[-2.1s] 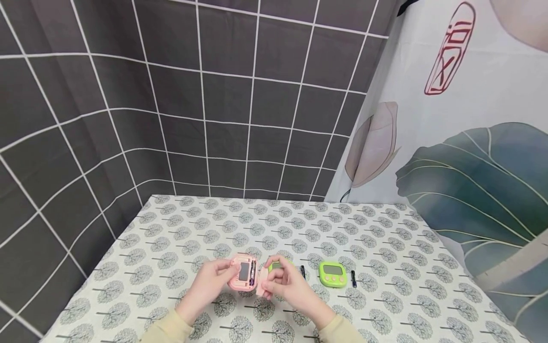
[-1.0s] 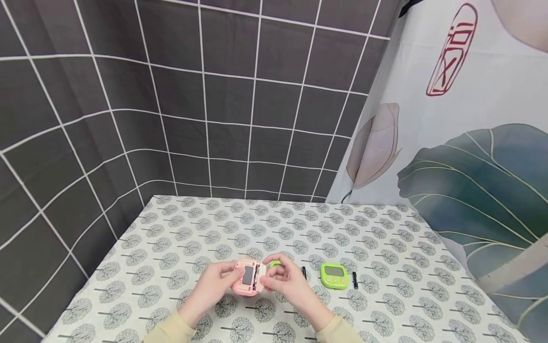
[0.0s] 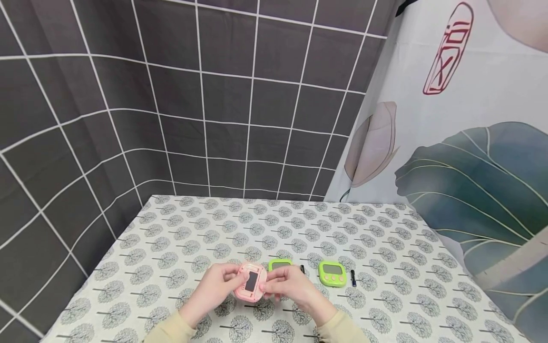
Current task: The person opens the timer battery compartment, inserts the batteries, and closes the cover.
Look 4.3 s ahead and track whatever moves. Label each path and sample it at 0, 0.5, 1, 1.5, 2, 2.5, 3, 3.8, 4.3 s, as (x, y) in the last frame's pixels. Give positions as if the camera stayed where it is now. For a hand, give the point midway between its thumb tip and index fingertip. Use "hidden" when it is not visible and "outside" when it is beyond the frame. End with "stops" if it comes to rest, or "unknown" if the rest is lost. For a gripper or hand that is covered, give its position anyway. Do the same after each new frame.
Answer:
pink timer: (250, 282) (251, 279) (251, 276) (252, 275) (254, 279) (255, 281) (250, 279) (253, 274) (253, 271)
right hand: (263, 286) (264, 285) (264, 282) (266, 278) (264, 280) (261, 288) (255, 291) (257, 275) (261, 272)

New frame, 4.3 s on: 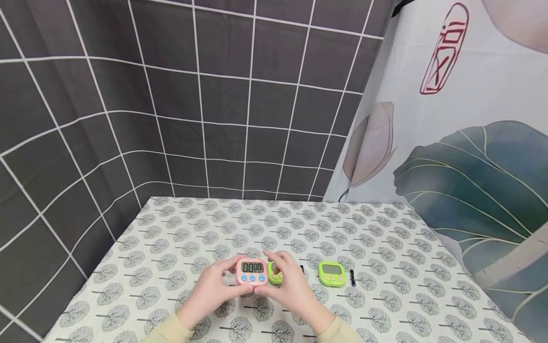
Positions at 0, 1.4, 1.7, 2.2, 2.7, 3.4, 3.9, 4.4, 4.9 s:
pink timer: (252, 272) (243, 267) (239, 266) (238, 269) (237, 270) (238, 267) (241, 268) (236, 271) (236, 271)
left hand: (253, 272) (243, 269) (240, 270) (238, 275) (237, 277) (238, 274) (250, 267) (262, 270) (274, 272)
right hand: (261, 272) (256, 271) (251, 273) (249, 277) (249, 277) (251, 272) (270, 268) (289, 270) (293, 271)

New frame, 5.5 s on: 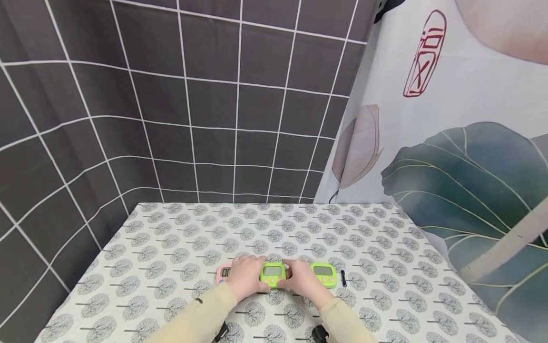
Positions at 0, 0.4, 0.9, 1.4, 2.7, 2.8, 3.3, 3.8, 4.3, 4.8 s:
left hand: (271, 277) (272, 279) (272, 279) (275, 270) (277, 269) (277, 268) (272, 264) stops
right hand: (283, 274) (282, 276) (282, 276) (284, 265) (286, 264) (285, 263) (283, 264) (280, 267) (280, 268) (276, 275)

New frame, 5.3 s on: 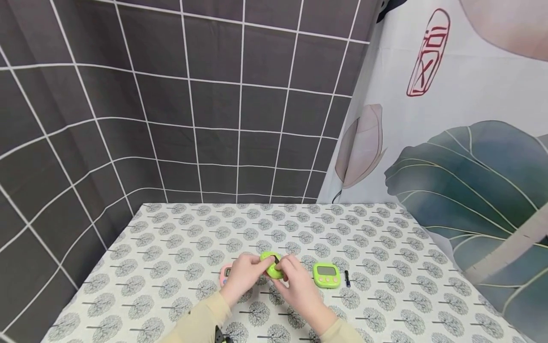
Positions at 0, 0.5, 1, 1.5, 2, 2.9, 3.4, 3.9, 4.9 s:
green battery cover: hidden hidden (285, 257) (286, 259) (287, 266) (289, 271) stops
right hand: (277, 278) (276, 278) (277, 279) (281, 271) (288, 262) (287, 272) (288, 270) (289, 265) (294, 268)

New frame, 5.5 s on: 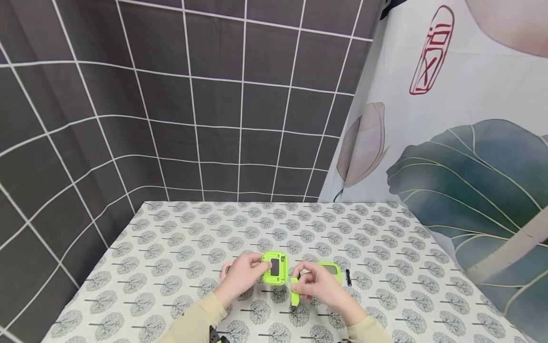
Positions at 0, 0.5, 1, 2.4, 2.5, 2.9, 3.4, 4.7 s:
green battery cover: (295, 292) (297, 311) (300, 320) stops
black battery: hidden (298, 273) (298, 273) (299, 275) (299, 275) (300, 276) (297, 275) (286, 275)
right hand: (295, 286) (297, 307) (301, 317) (301, 277) (300, 278) (301, 282) (297, 280) (287, 278)

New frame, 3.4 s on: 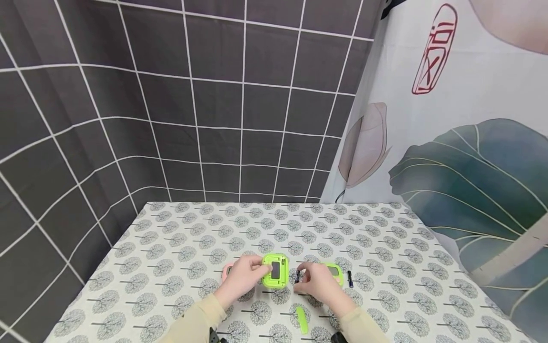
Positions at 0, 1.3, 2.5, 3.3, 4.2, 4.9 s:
black battery: (298, 276) (286, 276) (288, 277) (291, 276) (286, 275) (286, 275)
right hand: (298, 281) (287, 279) (288, 275) (290, 275) (294, 292) (302, 323)

